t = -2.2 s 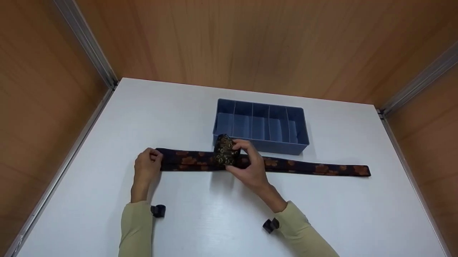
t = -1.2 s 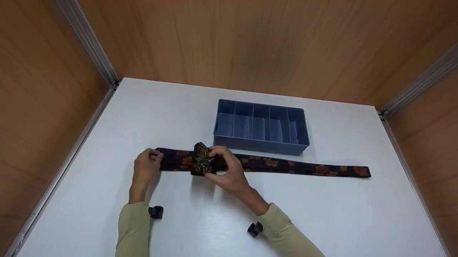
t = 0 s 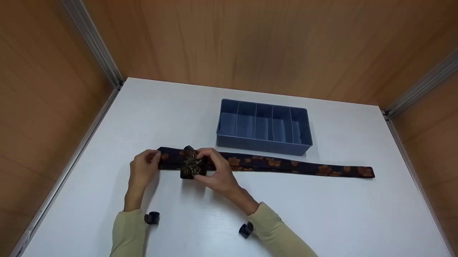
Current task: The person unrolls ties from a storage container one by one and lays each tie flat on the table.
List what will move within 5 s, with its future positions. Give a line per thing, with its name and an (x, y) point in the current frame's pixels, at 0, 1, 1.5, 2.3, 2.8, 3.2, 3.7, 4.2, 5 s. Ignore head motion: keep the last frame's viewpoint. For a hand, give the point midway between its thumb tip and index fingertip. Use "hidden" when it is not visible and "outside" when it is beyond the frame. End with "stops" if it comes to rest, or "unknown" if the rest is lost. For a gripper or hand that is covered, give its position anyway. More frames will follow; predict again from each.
dark tie with gold-green pattern: (191, 163) (181, 170) (174, 173) (168, 177) (163, 179) (159, 179) (154, 179) (148, 180) (152, 181)
left hand: (156, 154) (151, 158) (151, 163) (154, 170) (153, 172) (152, 174) (144, 174) (132, 172) (135, 177)
right hand: (193, 167) (177, 170) (171, 173) (163, 176) (156, 177) (153, 173) (148, 173) (148, 176) (153, 178)

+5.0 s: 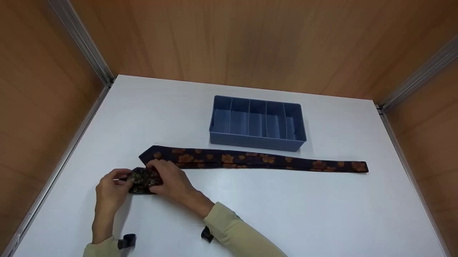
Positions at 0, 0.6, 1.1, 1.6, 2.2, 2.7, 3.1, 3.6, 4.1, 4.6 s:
dark tie with gold-green pattern: (145, 181) (148, 181) (150, 181) (151, 181) (155, 181) (158, 181) (159, 181) (163, 180) (165, 180) (168, 181)
right hand: (145, 177) (149, 179) (153, 179) (158, 180) (165, 180) (169, 179) (171, 178) (176, 177) (181, 178) (187, 178)

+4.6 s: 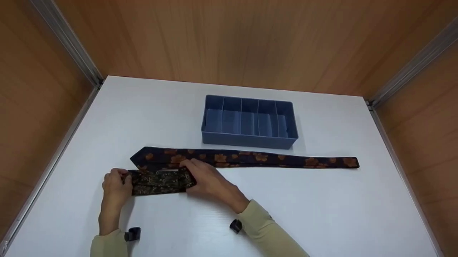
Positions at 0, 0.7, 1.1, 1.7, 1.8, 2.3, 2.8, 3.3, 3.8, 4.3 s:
dark tie with gold-green pattern: (161, 182) (164, 182) (166, 182) (170, 181) (171, 181) (174, 182) (176, 181) (179, 181) (182, 181) (186, 180)
right hand: (180, 179) (185, 180) (189, 179) (195, 179) (196, 179) (202, 178) (207, 177) (214, 176) (220, 177) (225, 177)

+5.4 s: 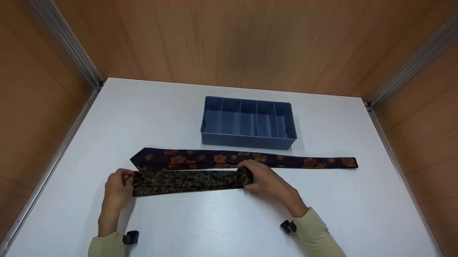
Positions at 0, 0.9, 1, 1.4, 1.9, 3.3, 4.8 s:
dark tie with gold-green pattern: (192, 181) (196, 181) (197, 181) (199, 181) (202, 180) (208, 181) (217, 181)
right hand: (237, 178) (246, 178) (247, 178) (251, 178) (258, 178) (271, 179) (287, 181)

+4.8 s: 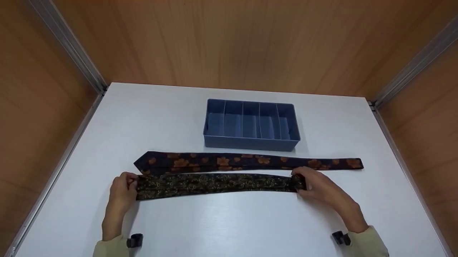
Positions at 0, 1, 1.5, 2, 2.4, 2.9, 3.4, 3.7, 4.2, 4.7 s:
dark tie with gold-green pattern: (220, 183) (225, 183) (227, 183) (231, 183) (233, 183) (235, 183) (236, 183) (238, 182) (240, 182) (242, 182)
right hand: (291, 183) (303, 184) (309, 185) (313, 185) (317, 186) (321, 186) (324, 187) (327, 187) (333, 188) (335, 187)

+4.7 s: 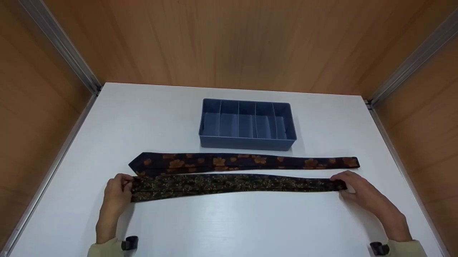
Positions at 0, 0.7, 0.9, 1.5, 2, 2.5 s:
right hand: (331, 186) (335, 186) (337, 186) (340, 187) (348, 187) (352, 187)

